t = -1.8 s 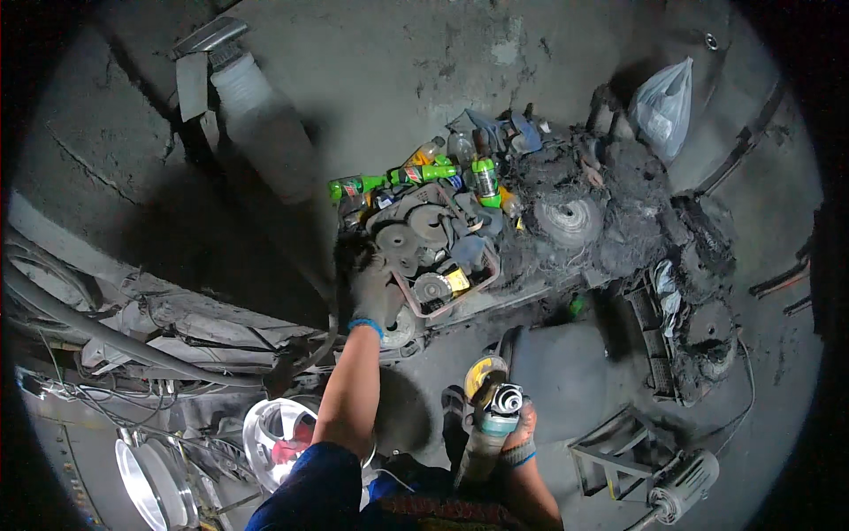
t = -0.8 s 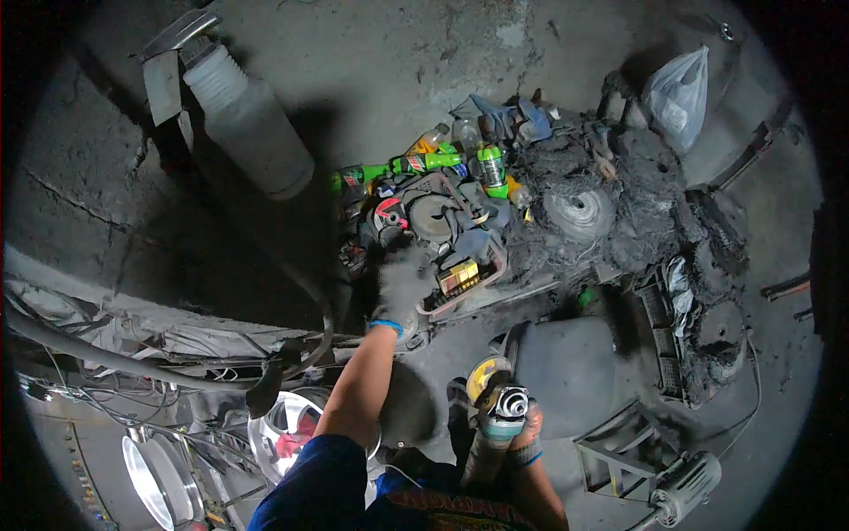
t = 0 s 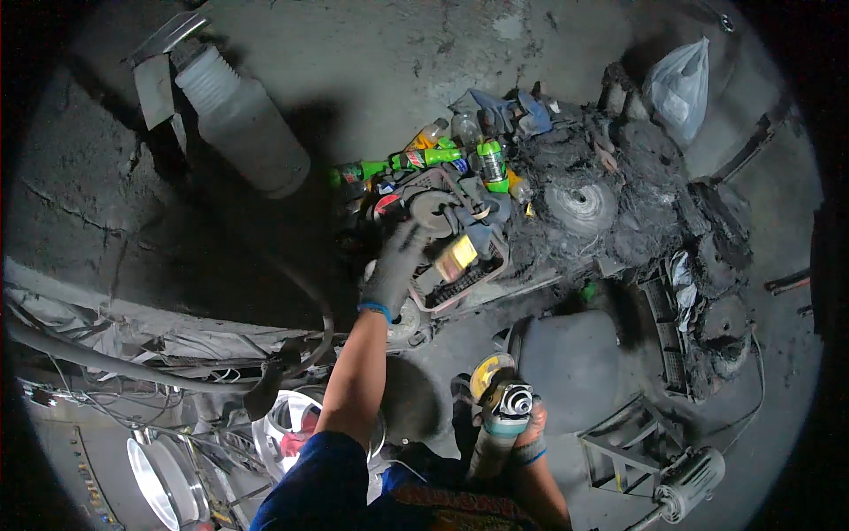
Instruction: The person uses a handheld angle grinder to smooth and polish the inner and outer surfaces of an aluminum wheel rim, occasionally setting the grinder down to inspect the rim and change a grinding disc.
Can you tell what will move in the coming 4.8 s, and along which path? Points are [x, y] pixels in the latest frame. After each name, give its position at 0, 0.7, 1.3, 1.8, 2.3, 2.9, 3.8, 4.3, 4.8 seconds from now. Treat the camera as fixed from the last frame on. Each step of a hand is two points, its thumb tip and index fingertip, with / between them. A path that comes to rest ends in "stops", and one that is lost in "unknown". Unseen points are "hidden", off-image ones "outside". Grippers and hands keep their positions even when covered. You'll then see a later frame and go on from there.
teal angle grinder: [501, 426] [506, 433] [505, 430] [505, 433] [504, 433] [500, 432] [490, 426] [431, 464] [378, 520]
yellow-backed grinding disc: [492, 374] [493, 381] [493, 380] [492, 383] [490, 381] [484, 382] [471, 366] [421, 445] [352, 514]
small yellow and black box: [456, 258] [473, 273] stops
worn gray abrasive disc: [432, 212] [436, 199] [441, 204] [436, 202] [412, 187] [415, 174] [429, 203] stops
left hand: [422, 236]/[419, 227] [427, 190]/[424, 176] [455, 239]/[448, 198] [466, 232]/[462, 210] [407, 186]/[398, 169] [412, 187]/[404, 165] [457, 375]/[457, 363] [402, 465]/[417, 460] [337, 522]/[351, 523]
right hand: [538, 400]/[504, 388] [540, 409]/[507, 392] [537, 408]/[513, 392] [539, 412]/[510, 396] [538, 409]/[496, 394] [533, 409]/[499, 392] [523, 399]/[486, 383] [452, 423]/[422, 405] [387, 493]/[366, 482]

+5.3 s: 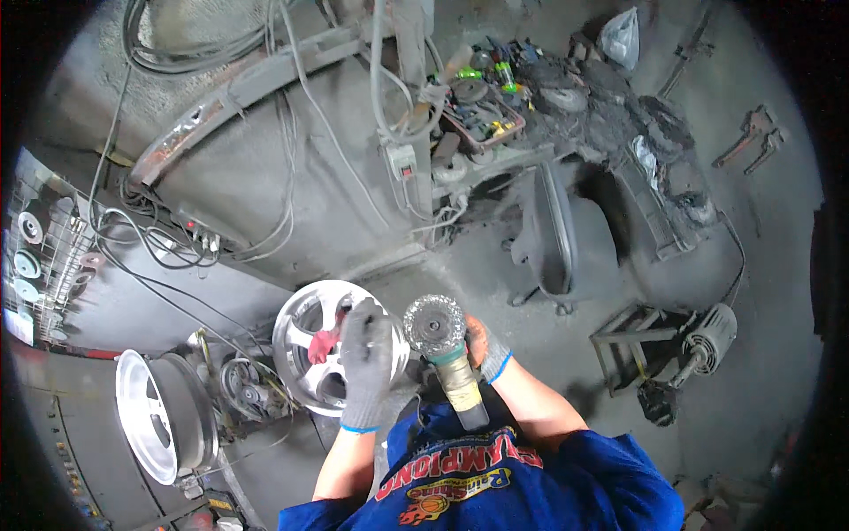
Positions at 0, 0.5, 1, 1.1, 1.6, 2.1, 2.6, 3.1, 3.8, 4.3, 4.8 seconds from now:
teal angle grinder: [452, 366] [506, 417] [503, 441] [502, 439] [507, 430] [512, 418] [510, 423] [509, 419] [503, 423] stops
yellow-backed grinding disc: [434, 325] [519, 380] [509, 428] [506, 433] [517, 442] [519, 388] [501, 379] [494, 378] [485, 384] stops
small metal lock nut: hidden hidden hidden hidden hidden [469, 373] [510, 389] [511, 394] [498, 399] stops
left hand: [388, 324]/[382, 310] [439, 451]/[437, 448] [435, 364]/[434, 355] [433, 364]/[431, 353] [433, 366]/[426, 356] [461, 376]/[463, 368] [496, 398]/[504, 385] [509, 401]/[511, 387] [491, 410]/[497, 394] [489, 415]/[508, 403] [479, 419]/[502, 410]
right hand: [461, 314]/[435, 322] [535, 378]/[503, 374] [507, 411]/[486, 411] [505, 412]/[484, 413] [499, 420]/[478, 423] [534, 386]/[501, 381] [521, 376]/[496, 379] [515, 373]/[495, 379] [509, 378]/[483, 380] stops

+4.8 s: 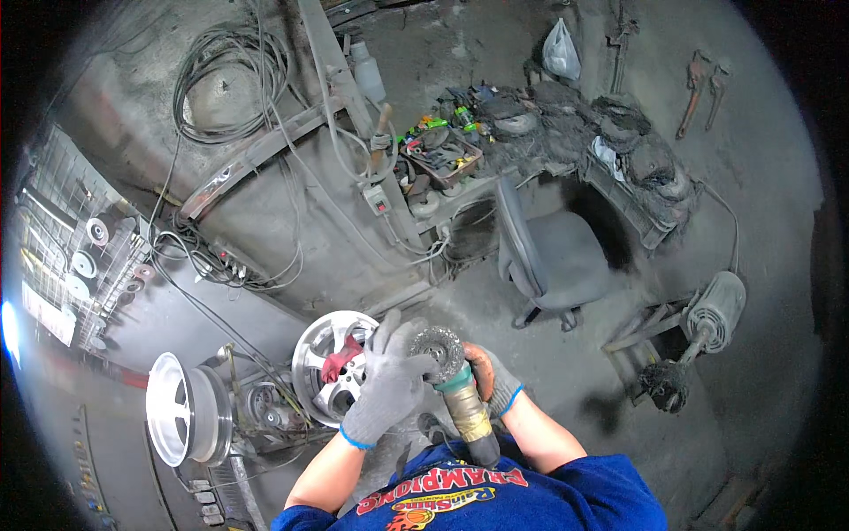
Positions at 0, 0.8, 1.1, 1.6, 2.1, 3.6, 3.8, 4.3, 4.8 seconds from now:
teal angle grinder: [459, 394] [442, 375] [451, 402] [458, 401] [465, 401] [323, 526] [299, 524] [244, 516] [230, 509]
yellow-backed grinding disc: [436, 354] [415, 333] [423, 363] [428, 357] [444, 363] [293, 503] [271, 504] [222, 494] [213, 485]
small metal lock nut: [435, 354] [415, 334] [421, 365] [425, 360] hidden [291, 504] [270, 505] hidden hidden
left hand: [417, 370]/[435, 359] [447, 360]/[417, 299] [447, 387]/[419, 328] [453, 376]/[421, 335] [459, 390]/[439, 351] outside outside outside outside
right hand: [455, 348]/[438, 352] [443, 328]/[432, 322] [447, 359]/[442, 357] [450, 358]/[450, 356] [455, 356]/[446, 353] [322, 516]/[322, 518] [295, 514]/[299, 517] outside/[249, 523] [227, 529]/[231, 521]

